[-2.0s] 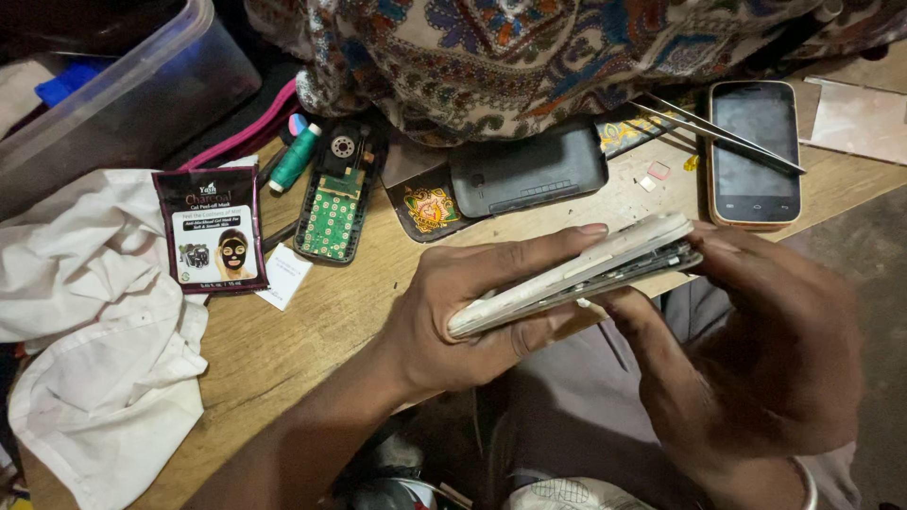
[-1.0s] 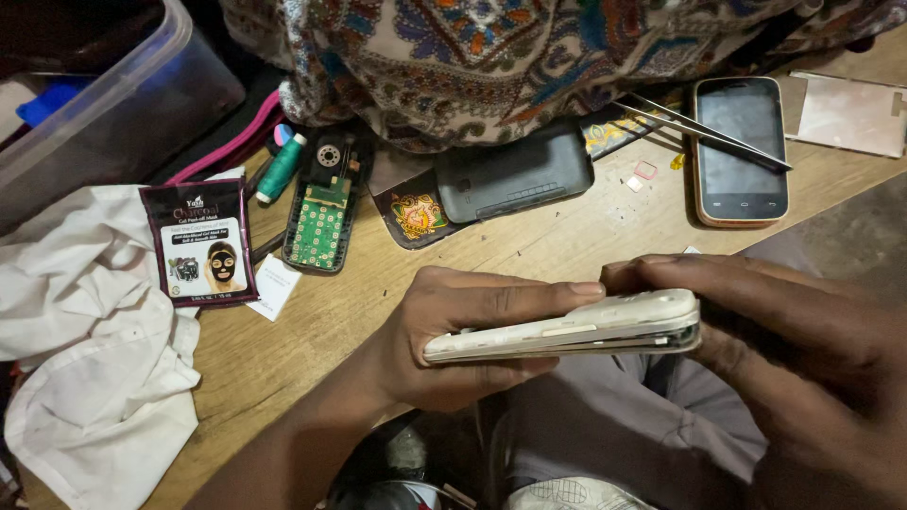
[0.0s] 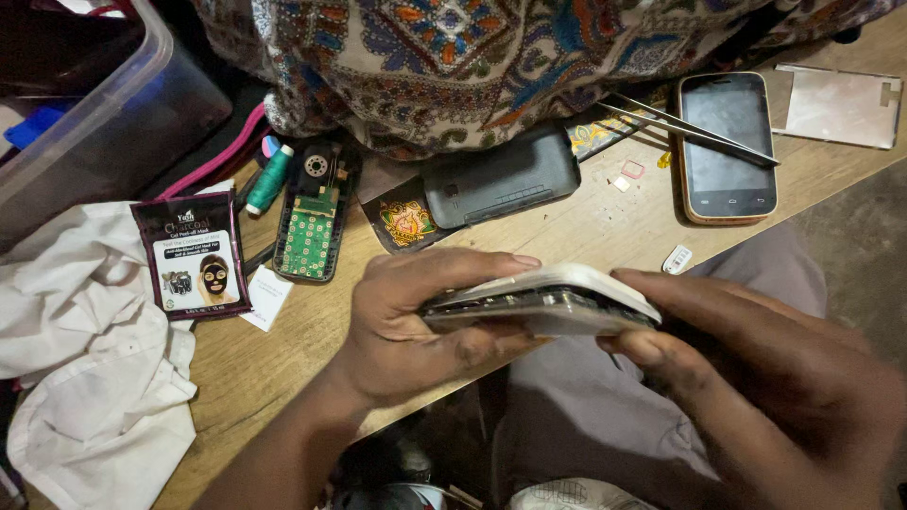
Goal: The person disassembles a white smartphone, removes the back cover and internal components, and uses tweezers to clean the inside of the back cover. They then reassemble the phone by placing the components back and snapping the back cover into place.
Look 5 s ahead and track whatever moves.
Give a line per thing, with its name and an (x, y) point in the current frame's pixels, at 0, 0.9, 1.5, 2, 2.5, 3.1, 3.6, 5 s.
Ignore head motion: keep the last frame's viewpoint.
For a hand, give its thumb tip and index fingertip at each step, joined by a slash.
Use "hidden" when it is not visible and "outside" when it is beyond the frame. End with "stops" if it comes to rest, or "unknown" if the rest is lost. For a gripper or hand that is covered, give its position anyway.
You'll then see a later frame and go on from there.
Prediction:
white smartphone frame: (546, 282) (481, 230) (485, 241) (451, 225) (506, 255) (528, 273) (504, 257) (484, 251)
phone screen with orange flex cable: (541, 315) (494, 227) (575, 231) (597, 214) (558, 174) stops
blue phone circuit board: hidden hidden (486, 241) (454, 225) (508, 256) (528, 275) (504, 258) (526, 268)
left hand: (502, 347)/(515, 267) (440, 215)/(474, 181) (444, 233)/(468, 165) (399, 205)/(460, 156) (465, 236)/(514, 203) (484, 262)/(524, 212) (440, 219)/(501, 192) (408, 217)/(512, 210)
right hand: (653, 345)/(644, 287) (475, 295)/(520, 219) (591, 264)/(591, 228) (630, 241)/(644, 185) (613, 215)/(614, 184) (587, 231)/(574, 207) (534, 257)/(569, 168) (567, 271)/(581, 199)

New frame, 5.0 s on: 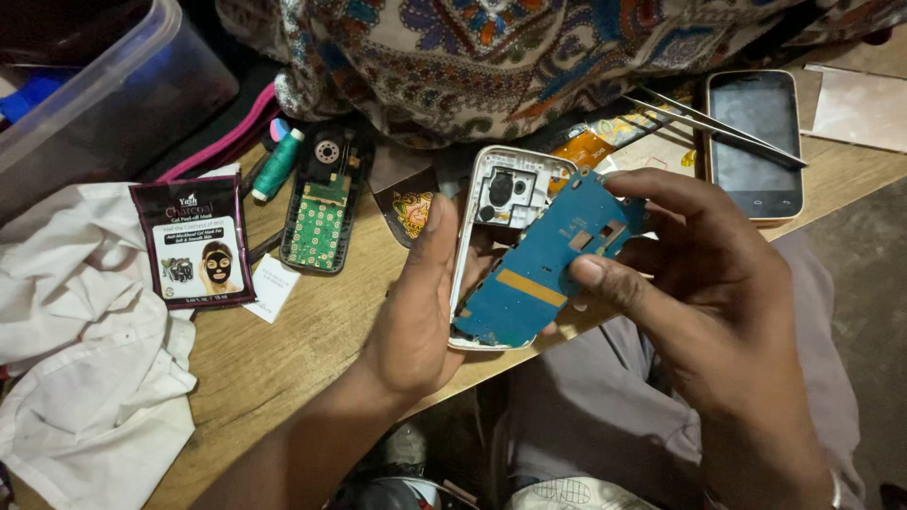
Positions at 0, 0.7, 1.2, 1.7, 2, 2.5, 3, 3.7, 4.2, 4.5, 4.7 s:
white smartphone frame: (505, 244) (517, 265) (511, 264) (511, 261) (533, 264) (556, 283) (549, 288) (539, 285) (536, 267) (539, 269) (548, 289)
blue phone circuit board: (550, 262) (537, 274) (529, 274) (516, 267) (536, 266) (559, 285) (550, 290) (536, 285) (548, 313) (609, 285) (666, 257)
left hand: (427, 205)/(532, 202) (401, 198)/(540, 188) (372, 205)/(530, 189) (374, 209)/(530, 184) (512, 249)/(552, 217) (559, 297)/(572, 230) (559, 298)/(572, 275) (472, 250)/(552, 254) (471, 241)/(538, 264) (498, 250)/(548, 229) (516, 265)/(544, 205)
right hand: (594, 266)/(610, 190) (591, 280)/(578, 187) (548, 305)/(567, 189) (520, 315)/(546, 185) (510, 314)/(553, 193) (575, 271)/(582, 198) (571, 262)/(562, 218) (550, 261)/(578, 184) (564, 338)/(607, 249) (630, 290)/(691, 221) (696, 261)/(764, 190)

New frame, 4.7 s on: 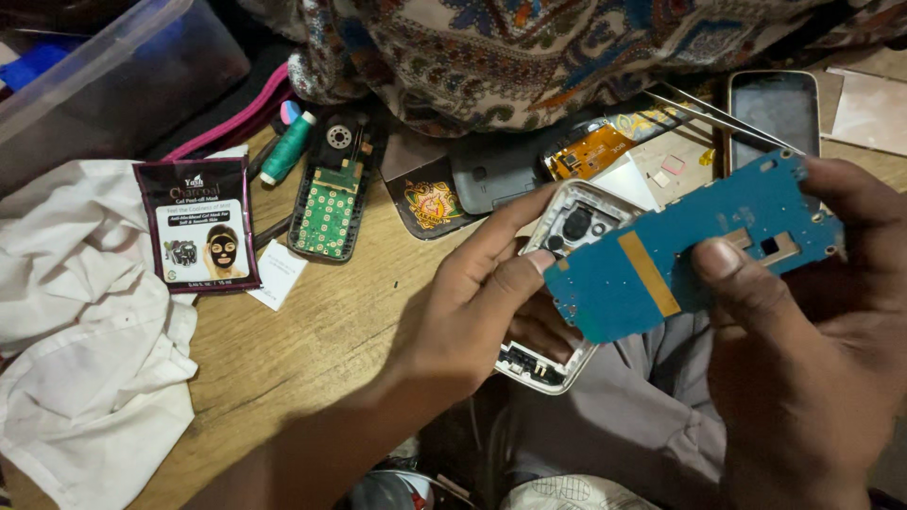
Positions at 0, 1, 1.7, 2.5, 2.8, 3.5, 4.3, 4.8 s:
white smartphone frame: (564, 283) (556, 305) (552, 307) (554, 328) (520, 291) (518, 289) (520, 282) (522, 276)
blue phone circuit board: (690, 252) (666, 308) (643, 324) (655, 256) (674, 234) (613, 246) (629, 235) (631, 240)
left hand: (534, 258)/(560, 198) (546, 280)/(551, 231) (531, 273)/(545, 228) (528, 236)/(609, 227) (474, 197)/(549, 167) (456, 206)/(528, 175) (456, 253)/(540, 172) (451, 255)/(530, 173)
right hand: (723, 257)/(794, 185) (693, 312)/(764, 208) (659, 323)/(722, 229) (673, 255)/(761, 177) (689, 245)/(790, 163) (637, 241)/(735, 177) (659, 231)/(750, 172) (661, 242)/(756, 182)

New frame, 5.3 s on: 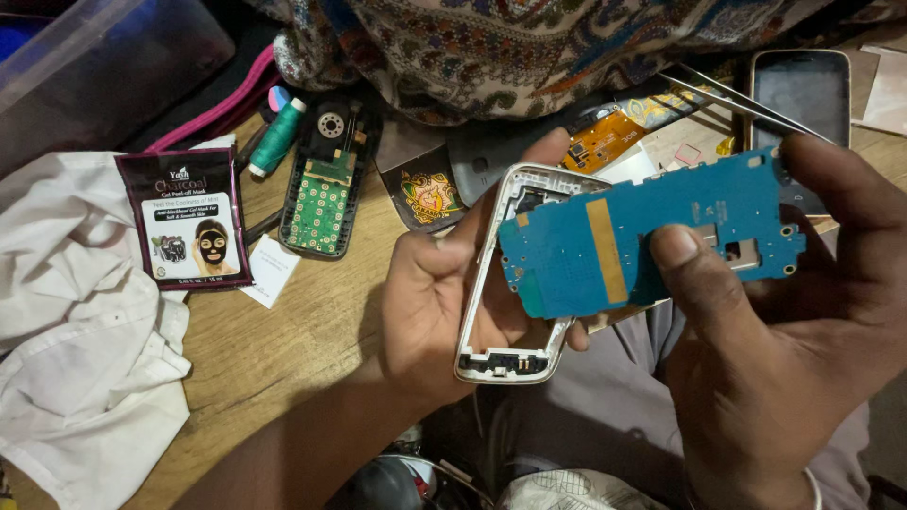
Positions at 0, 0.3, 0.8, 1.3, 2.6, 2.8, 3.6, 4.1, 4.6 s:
white smartphone frame: (527, 275) (523, 277) (531, 294) (532, 290) (534, 287) (533, 289) (560, 291) stops
blue phone circuit board: (645, 237) (636, 234) (591, 275) (566, 294) (551, 295) (540, 295) (560, 294) stops
left hand: (462, 236)/(547, 162) (465, 203)/(554, 162) (421, 181)/(570, 182) (403, 189)/(569, 188) (381, 202)/(552, 201) (392, 203)/(561, 189) (560, 277)/(587, 182) (560, 289)/(587, 197) (562, 280)/(588, 195)
right hand: (678, 235)/(785, 167) (668, 231)/(778, 159) (614, 280)/(656, 170) (577, 308)/(606, 191) (546, 317)/(570, 187) (543, 313)/(560, 196) (634, 253)/(628, 214) (647, 253)/(630, 217) (640, 242)/(625, 215)

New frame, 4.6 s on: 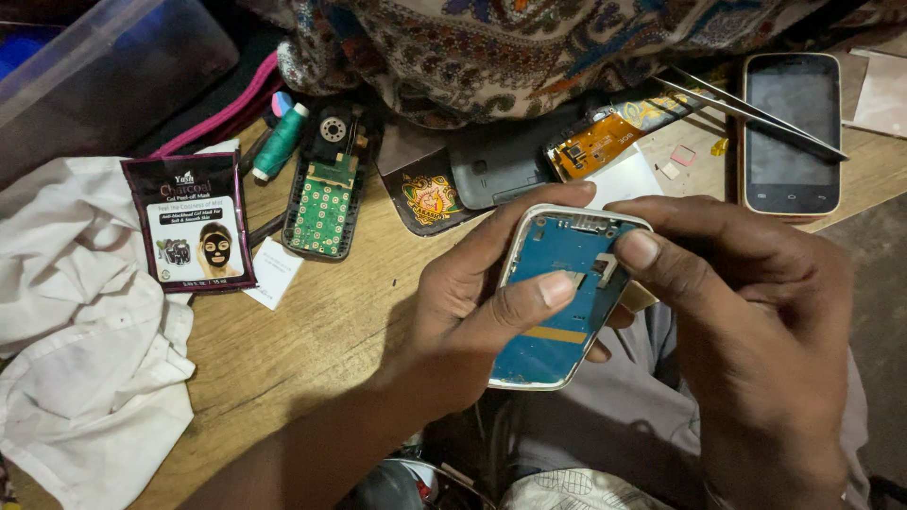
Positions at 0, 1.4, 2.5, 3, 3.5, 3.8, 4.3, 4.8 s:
white smartphone frame: (561, 295) (489, 226) (540, 220) (559, 220) (563, 224) (548, 212) (548, 248) (525, 271)
blue phone circuit board: (561, 297) (508, 251) (540, 220) (574, 228) (586, 223) (602, 234) (766, 212) (704, 240)
left hand: (561, 281)/(586, 196) (474, 220)/(502, 146) (501, 224)/(502, 175) (522, 257)/(514, 136) (520, 247)/(506, 119) (537, 254)/(513, 120) (489, 207)/(511, 136) (488, 203)/(524, 210)
right hand: (638, 242)/(623, 215) (487, 345)/(496, 271) (618, 250)/(610, 193) (548, 301)/(639, 183) (566, 302)/(653, 189) (579, 312)/(668, 191) (888, 237)/(714, 193) (818, 236)/(658, 220)

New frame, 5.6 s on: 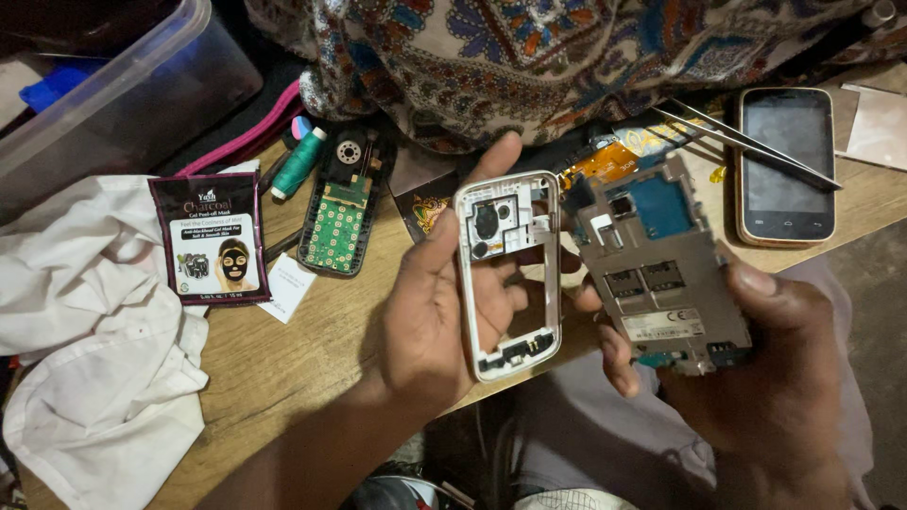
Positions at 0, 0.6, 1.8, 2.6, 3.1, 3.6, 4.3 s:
white smartphone frame: (510, 276) (558, 295) (571, 280) (515, 235) (587, 272) (603, 292) (617, 271)
blue phone circuit board: (656, 266) (598, 278) (582, 280) (515, 236) (587, 281) (603, 295) (617, 272)
left hand: (446, 211)/(514, 154) (515, 248)/(537, 165) (533, 278)/(530, 167) (456, 222)/(463, 141) (545, 286)/(544, 254) (574, 304)/(578, 279) (563, 296)/(562, 279)
right hand: (742, 261)/(610, 236) (623, 332)/(606, 253) (554, 344)/(575, 257) (594, 336)/(597, 265) (686, 320)/(697, 251) (699, 286)/(710, 247) (665, 282)/(675, 250)

